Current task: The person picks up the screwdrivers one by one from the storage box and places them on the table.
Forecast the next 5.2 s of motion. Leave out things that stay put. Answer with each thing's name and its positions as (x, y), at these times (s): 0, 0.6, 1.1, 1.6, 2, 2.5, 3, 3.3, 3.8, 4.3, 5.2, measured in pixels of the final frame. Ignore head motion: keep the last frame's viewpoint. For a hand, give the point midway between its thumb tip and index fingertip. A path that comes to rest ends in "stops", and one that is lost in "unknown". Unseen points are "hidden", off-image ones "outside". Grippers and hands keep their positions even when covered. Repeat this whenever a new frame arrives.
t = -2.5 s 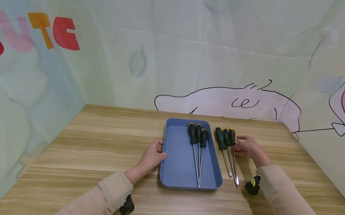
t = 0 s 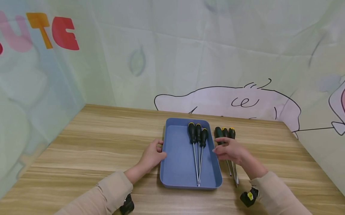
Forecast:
left hand: (159, 149) (159, 149) (160, 148) (159, 144) (159, 140) (162, 135) (166, 131) (170, 131) (174, 130) (181, 132) (185, 133)

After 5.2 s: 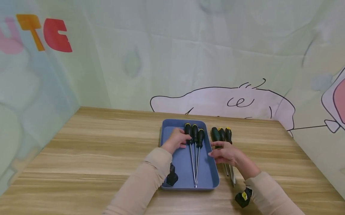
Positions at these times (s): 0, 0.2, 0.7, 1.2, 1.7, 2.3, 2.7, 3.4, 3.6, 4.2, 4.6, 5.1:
black and yellow Phillips screwdriver: (190, 146) (191, 146) (191, 145) (189, 145) (188, 145) (185, 144) (185, 142) (183, 138) (181, 137) (173, 138) (167, 138) (159, 139)
left hand: (181, 134) (183, 135) (185, 138) (184, 138) (182, 137) (180, 135) (180, 131) (178, 127) (176, 126) (168, 126) (162, 127) (155, 128)

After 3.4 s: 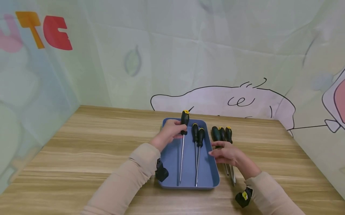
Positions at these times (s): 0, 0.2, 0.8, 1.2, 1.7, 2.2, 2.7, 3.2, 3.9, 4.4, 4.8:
black and yellow Phillips screwdriver: (183, 137) (181, 136) (173, 137) (167, 137) (159, 138) (154, 139) (149, 141) stops
left hand: (179, 126) (176, 125) (168, 125) (163, 126) (155, 127) (150, 129) (145, 130) stops

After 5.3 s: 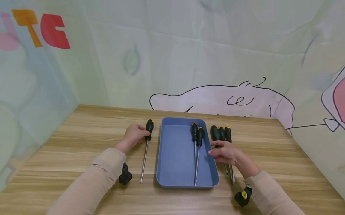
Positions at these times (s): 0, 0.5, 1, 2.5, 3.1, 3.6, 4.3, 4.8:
left hand: (141, 131) (143, 129) (148, 127) (163, 125) (168, 125) (172, 127) (177, 128) (180, 131)

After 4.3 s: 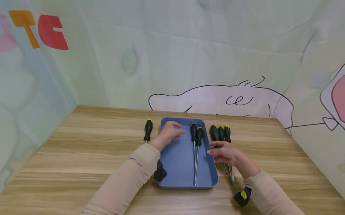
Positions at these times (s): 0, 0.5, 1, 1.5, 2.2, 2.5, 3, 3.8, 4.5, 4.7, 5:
left hand: (177, 128) (180, 131) (184, 133) (186, 133) (188, 133) (189, 134) (188, 136) (186, 133) stops

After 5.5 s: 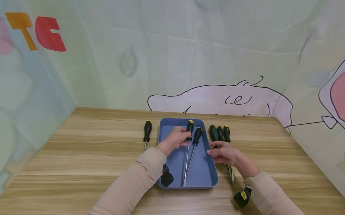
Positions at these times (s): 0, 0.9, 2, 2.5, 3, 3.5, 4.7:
black and yellow flathead screwdriver: (189, 143) (187, 142) (179, 142) (177, 143) (172, 142) (167, 142) (150, 139)
left hand: (184, 132) (182, 132) (173, 132) (171, 133) (166, 132) (161, 133) (145, 130)

